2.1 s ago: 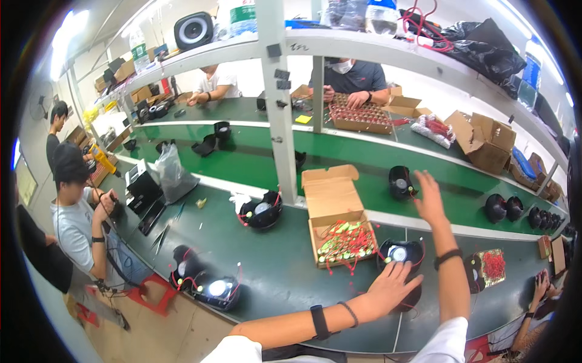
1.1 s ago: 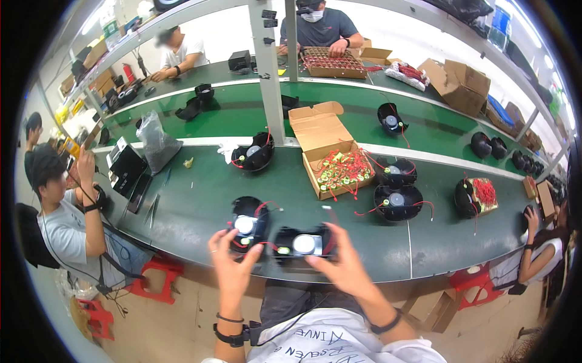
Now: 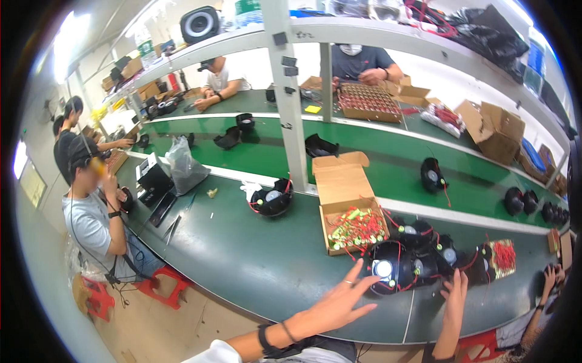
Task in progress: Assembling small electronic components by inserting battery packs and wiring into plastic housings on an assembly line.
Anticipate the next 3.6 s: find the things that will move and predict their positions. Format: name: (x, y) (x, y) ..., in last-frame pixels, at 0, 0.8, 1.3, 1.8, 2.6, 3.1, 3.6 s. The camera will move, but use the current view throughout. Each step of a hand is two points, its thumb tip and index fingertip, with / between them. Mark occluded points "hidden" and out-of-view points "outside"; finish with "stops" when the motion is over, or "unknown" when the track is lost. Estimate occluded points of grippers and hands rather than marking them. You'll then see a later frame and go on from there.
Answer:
black housing half with speaker and battery: (271, 199) (271, 199) (267, 197) (258, 280) (239, 287) (247, 287) (251, 284)
black plastic cover shell: (320, 146) (333, 154) (334, 216) (292, 286) stops
left hand: (373, 305)/(374, 281) (246, 216)/(245, 213) (271, 205)/(250, 191) (251, 289)/(246, 251) (226, 289)/(223, 284) (247, 304)/(246, 304) (257, 304)/(254, 301)
right hand: (457, 273)/(461, 270) (341, 153)/(347, 156) (361, 213)/(360, 217) (283, 312)/(294, 266) (259, 304)/(261, 267) (258, 304)/(269, 267) (246, 297)/(268, 269)

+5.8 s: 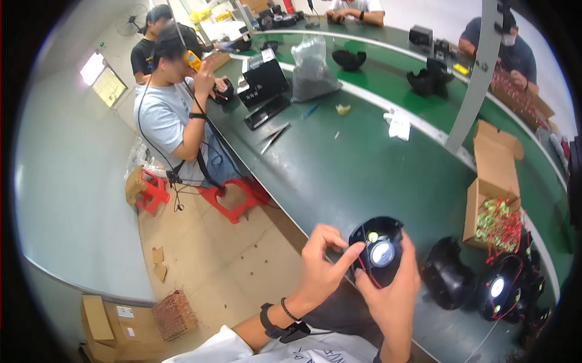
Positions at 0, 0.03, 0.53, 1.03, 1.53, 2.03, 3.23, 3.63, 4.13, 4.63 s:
black housing half with speaker and battery: (378, 250) (377, 247) (384, 268) (384, 272) (383, 270) (381, 251) (357, 223) (357, 226) (414, 256) (433, 275)
black plastic cover shell: (448, 273) (448, 273) (448, 273) (448, 273) (448, 273) (448, 273) (448, 273) (448, 273) (441, 266) (456, 295)
left hand: (357, 248)/(344, 242) (358, 246)/(342, 232) (378, 268)/(389, 222) (377, 277)/(385, 228) (367, 275)/(376, 222) (369, 269)/(361, 210) (331, 217)/(329, 200) (335, 207)/(353, 203) (422, 245)/(424, 222) (433, 266)/(443, 241)
right hand: (362, 273)/(402, 234) (362, 272)/(402, 232) (371, 291)/(393, 245) (369, 298)/(393, 246) (377, 276)/(396, 239) (400, 283)/(405, 265) (358, 282)/(367, 270) (343, 286)/(346, 262) (450, 280)/(465, 264) (452, 289)/(472, 270)

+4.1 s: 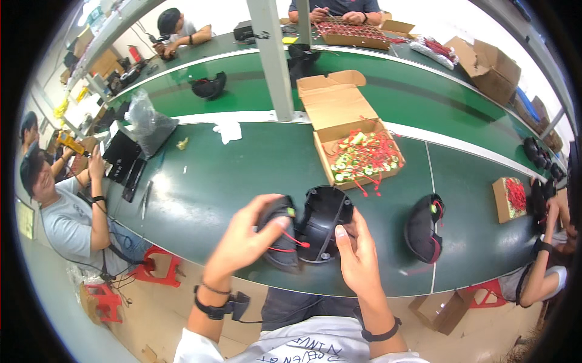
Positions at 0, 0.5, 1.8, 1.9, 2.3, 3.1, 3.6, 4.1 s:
black housing half with speaker and battery: (278, 233) (302, 242) (304, 243) (303, 244) (316, 237) (434, 130) (442, 101) (442, 101)
black plastic cover shell: (324, 223) (346, 241) (331, 247) (330, 252) (340, 250) (450, 132) (452, 107) (452, 107)
black housing half with speaker: (304, 55) (304, 55) (304, 55) (304, 55) (304, 55) (304, 55) (304, 55) (359, 52)
left hand: (282, 220)/(279, 200) (307, 230)/(308, 204) (295, 215)/(316, 209) (293, 222)/(311, 209) (299, 209)/(321, 200) (348, 158)/(344, 124) (282, 162)/(286, 155) (286, 166)/(289, 159)
right hand: (340, 230)/(350, 207) (340, 238)/(351, 210) (340, 211)/(327, 208) (334, 204)/(321, 204) (346, 217)/(359, 199) (427, 160)/(458, 125) (426, 104)/(453, 87) (370, 63)/(376, 66)

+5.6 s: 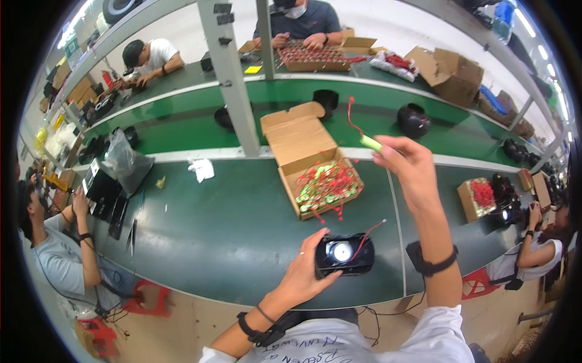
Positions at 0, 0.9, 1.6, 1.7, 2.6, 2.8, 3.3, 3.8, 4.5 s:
black housing half with speaker: (345, 254) (346, 247) (346, 251) (343, 251) (323, 264) (320, 262) (322, 253) stops
green battery with red wire: (371, 143) (351, 252) hidden hidden hidden hidden (314, 252) stops
left hand: (341, 274)/(325, 228) (338, 271)/(336, 221) (332, 272)/(324, 224) (334, 265)/(325, 225) (316, 256)/(314, 247) (314, 256)/(310, 248) (308, 259)/(302, 258) (306, 246)/(301, 246) (316, 270)/(313, 269)
right hand: (382, 150)/(379, 144) (352, 259)/(359, 239) (327, 272)/(331, 256) (324, 276)/(330, 252) (338, 267)/(343, 225) (336, 266)/(341, 225) (329, 269)/(341, 229) stops

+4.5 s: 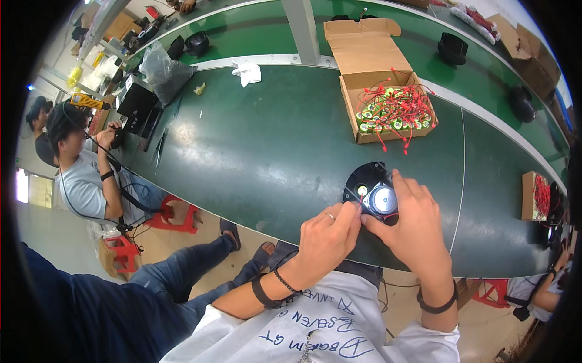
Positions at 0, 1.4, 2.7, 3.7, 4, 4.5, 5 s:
black housing half with speaker: (372, 193) (383, 188) (372, 191) (345, 180) (328, 169) (360, 193) (369, 202)
black plastic cover shell: (452, 48) (452, 48) (452, 48) (452, 48) (452, 48) (495, 78) (415, 204)
green battery with red wire: (362, 191) (372, 188) (357, 215) (324, 162) (306, 146) hidden hidden
left hand: (355, 213)/(352, 212) (379, 203)/(373, 145) (376, 223)/(327, 168) (312, 166)/(332, 163) (297, 152)/(318, 145) (371, 189)/(365, 163) (379, 191)/(385, 156)
right hand: (370, 220)/(397, 174) (400, 223)/(414, 189) (390, 215)/(379, 222) (325, 248)/(342, 214) (436, 175)/(437, 159) (495, 90)/(500, 91) (402, 236)/(438, 194)

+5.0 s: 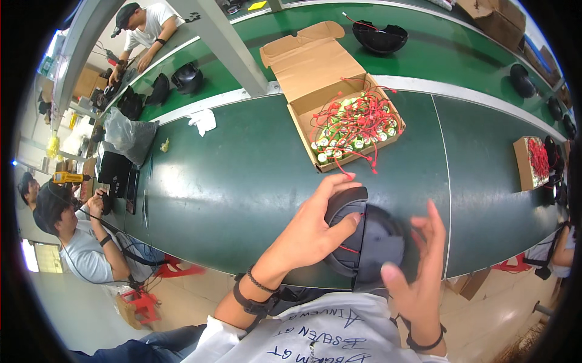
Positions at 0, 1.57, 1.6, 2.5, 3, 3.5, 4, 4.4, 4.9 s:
black housing half with speaker: (346, 231) (350, 239) (349, 239) (351, 227) (359, 234) (482, 67) (479, 59) stops
black plastic cover shell: (382, 247) (381, 203) (380, 203) (381, 205) (384, 236) (493, 70) (487, 60) stops
black housing half with speaker: (379, 37) (379, 37) (379, 37) (379, 37) (379, 37) (379, 37) (379, 37) (462, 31) (293, 217)
left hand: (354, 218)/(354, 178) (350, 251)/(366, 224) (349, 251)/(365, 224) (343, 239)/(361, 213) (338, 208)/(356, 184) (315, 206)/(328, 180) (298, 197)/(313, 184) (331, 213)/(321, 181) (320, 256)/(271, 197)
right hand: (385, 262)/(420, 206) (382, 237)/(384, 209) (382, 237)/(383, 210) (397, 209)/(388, 194) (345, 275)/(396, 200) (470, 81)/(503, 66) (448, 76)/(455, 49) (445, 72)/(459, 53) (375, 145)/(374, 114)

